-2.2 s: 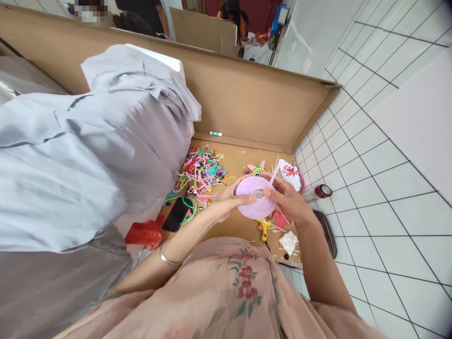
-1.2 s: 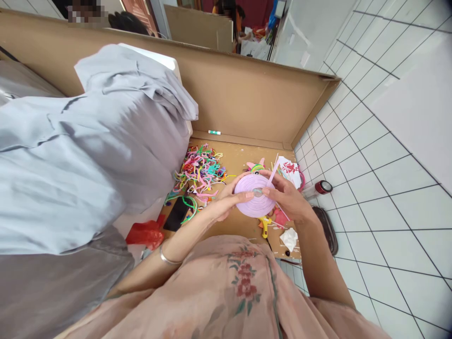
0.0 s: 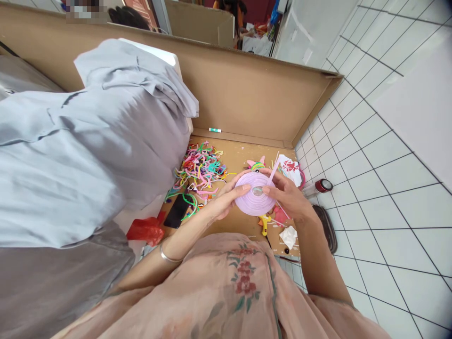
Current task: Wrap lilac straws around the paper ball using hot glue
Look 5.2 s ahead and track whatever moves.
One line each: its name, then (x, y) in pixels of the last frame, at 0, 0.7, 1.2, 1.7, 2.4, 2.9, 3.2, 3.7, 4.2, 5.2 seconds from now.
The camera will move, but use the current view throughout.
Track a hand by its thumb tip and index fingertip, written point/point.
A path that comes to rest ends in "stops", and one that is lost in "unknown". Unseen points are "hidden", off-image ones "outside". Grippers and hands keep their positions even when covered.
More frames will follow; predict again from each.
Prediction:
ball wrapped in lilac pipe cleaners: (255, 194) (255, 192) (255, 191) (254, 192) (254, 186) (254, 183) (254, 181) (254, 180) (249, 178) (248, 178)
left hand: (252, 187)/(255, 173) (253, 184)/(255, 173) (253, 185)/(256, 172) (254, 186)/(253, 172) (247, 182)/(246, 170) (264, 202)/(250, 169) (262, 199)/(253, 175) (264, 202)/(253, 174) (255, 196)/(247, 173) (245, 186)/(235, 168)
right hand: (260, 187)/(257, 173) (259, 186)/(257, 172) (259, 184)/(257, 170) (260, 185)/(257, 172) (262, 181)/(262, 171) (262, 177)/(264, 169) (263, 175)/(265, 168) (261, 173)/(264, 167) (258, 173)/(258, 166) (267, 203)/(269, 204)

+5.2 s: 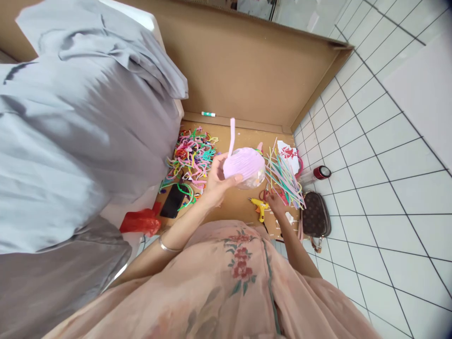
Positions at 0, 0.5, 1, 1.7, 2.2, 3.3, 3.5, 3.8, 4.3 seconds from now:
ball wrapped in lilac pipe cleaners: (244, 168) (246, 171) (247, 176) (251, 201) (253, 210) stops
yellow hot glue gun: (261, 207) (268, 200) (277, 191) hidden hidden (308, 185) (306, 182) (306, 180) (302, 175)
left hand: (242, 177)/(231, 156) (236, 179)/(234, 158) (240, 193)/(238, 161) (232, 223)/(250, 180) (232, 229)/(252, 185) stops

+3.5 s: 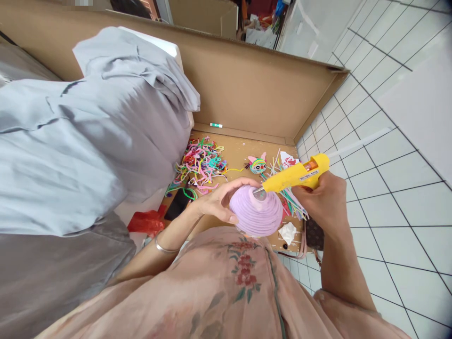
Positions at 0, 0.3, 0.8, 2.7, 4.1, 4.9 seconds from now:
ball wrapped in lilac pipe cleaners: (256, 210) (256, 210) (256, 209) (247, 174) (254, 181) (253, 184)
yellow hot glue gun: (299, 174) (299, 174) (297, 173) hidden (263, 213) (263, 213)
left hand: (234, 227)/(257, 188) (235, 227)/(257, 189) (235, 227)/(256, 188) (248, 192)/(241, 159) (252, 203)/(256, 170) (251, 204)/(257, 172)

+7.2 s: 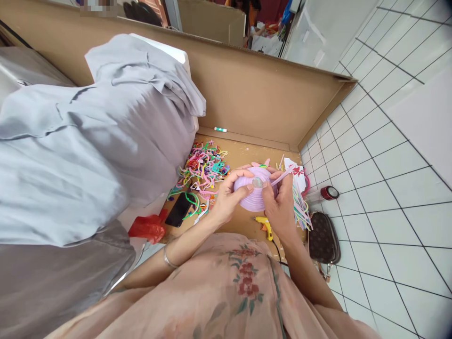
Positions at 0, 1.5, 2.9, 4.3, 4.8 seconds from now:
left hand: (254, 187)/(251, 180) (251, 187)/(248, 179) (260, 196)/(251, 182) (249, 188)/(252, 183) (251, 187)/(252, 184)
right hand: (262, 182)/(270, 180) (265, 187)/(266, 192) (261, 185)/(263, 173) (262, 188)/(265, 176) (261, 188)/(265, 177)

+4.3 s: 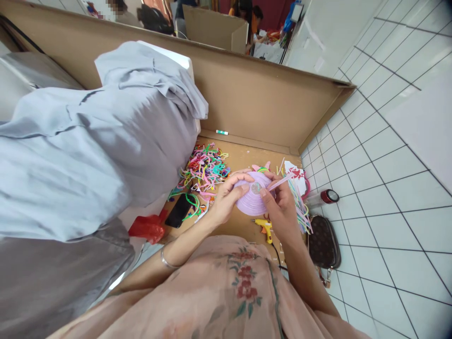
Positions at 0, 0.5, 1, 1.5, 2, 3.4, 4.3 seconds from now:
ball wrapped in lilac pipe cleaners: (253, 194) (253, 194) (253, 194) (255, 193) (250, 191) (253, 179) (251, 183)
left hand: (248, 189)/(251, 184) (250, 188)/(251, 185) (252, 189)/(250, 185) (260, 195)/(255, 183) (246, 184)/(250, 182) (250, 173)/(253, 170) (246, 176)/(253, 174)
right hand: (260, 188)/(264, 177) (260, 189)/(264, 178) (261, 188)/(264, 178) (264, 186)/(268, 177) (257, 185)/(263, 176) (260, 172)/(265, 163) (259, 177)/(257, 174)

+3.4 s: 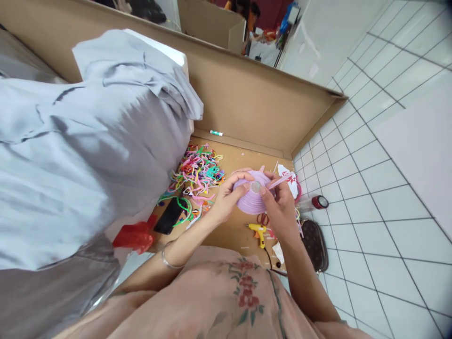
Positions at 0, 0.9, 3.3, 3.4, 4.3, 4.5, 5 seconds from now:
ball wrapped in lilac pipe cleaners: (252, 192) (250, 198) (256, 214) (257, 214) (250, 212) stops
left hand: (249, 186)/(252, 182) (245, 190)/(253, 188) (255, 209)/(254, 189) (258, 212)/(254, 187) stops
right hand: (259, 187)/(264, 175) (259, 194)/(257, 189) (269, 211)/(267, 205) (268, 211)/(267, 205) (270, 215)/(266, 207) (270, 212)/(269, 213) (265, 205)/(262, 202)

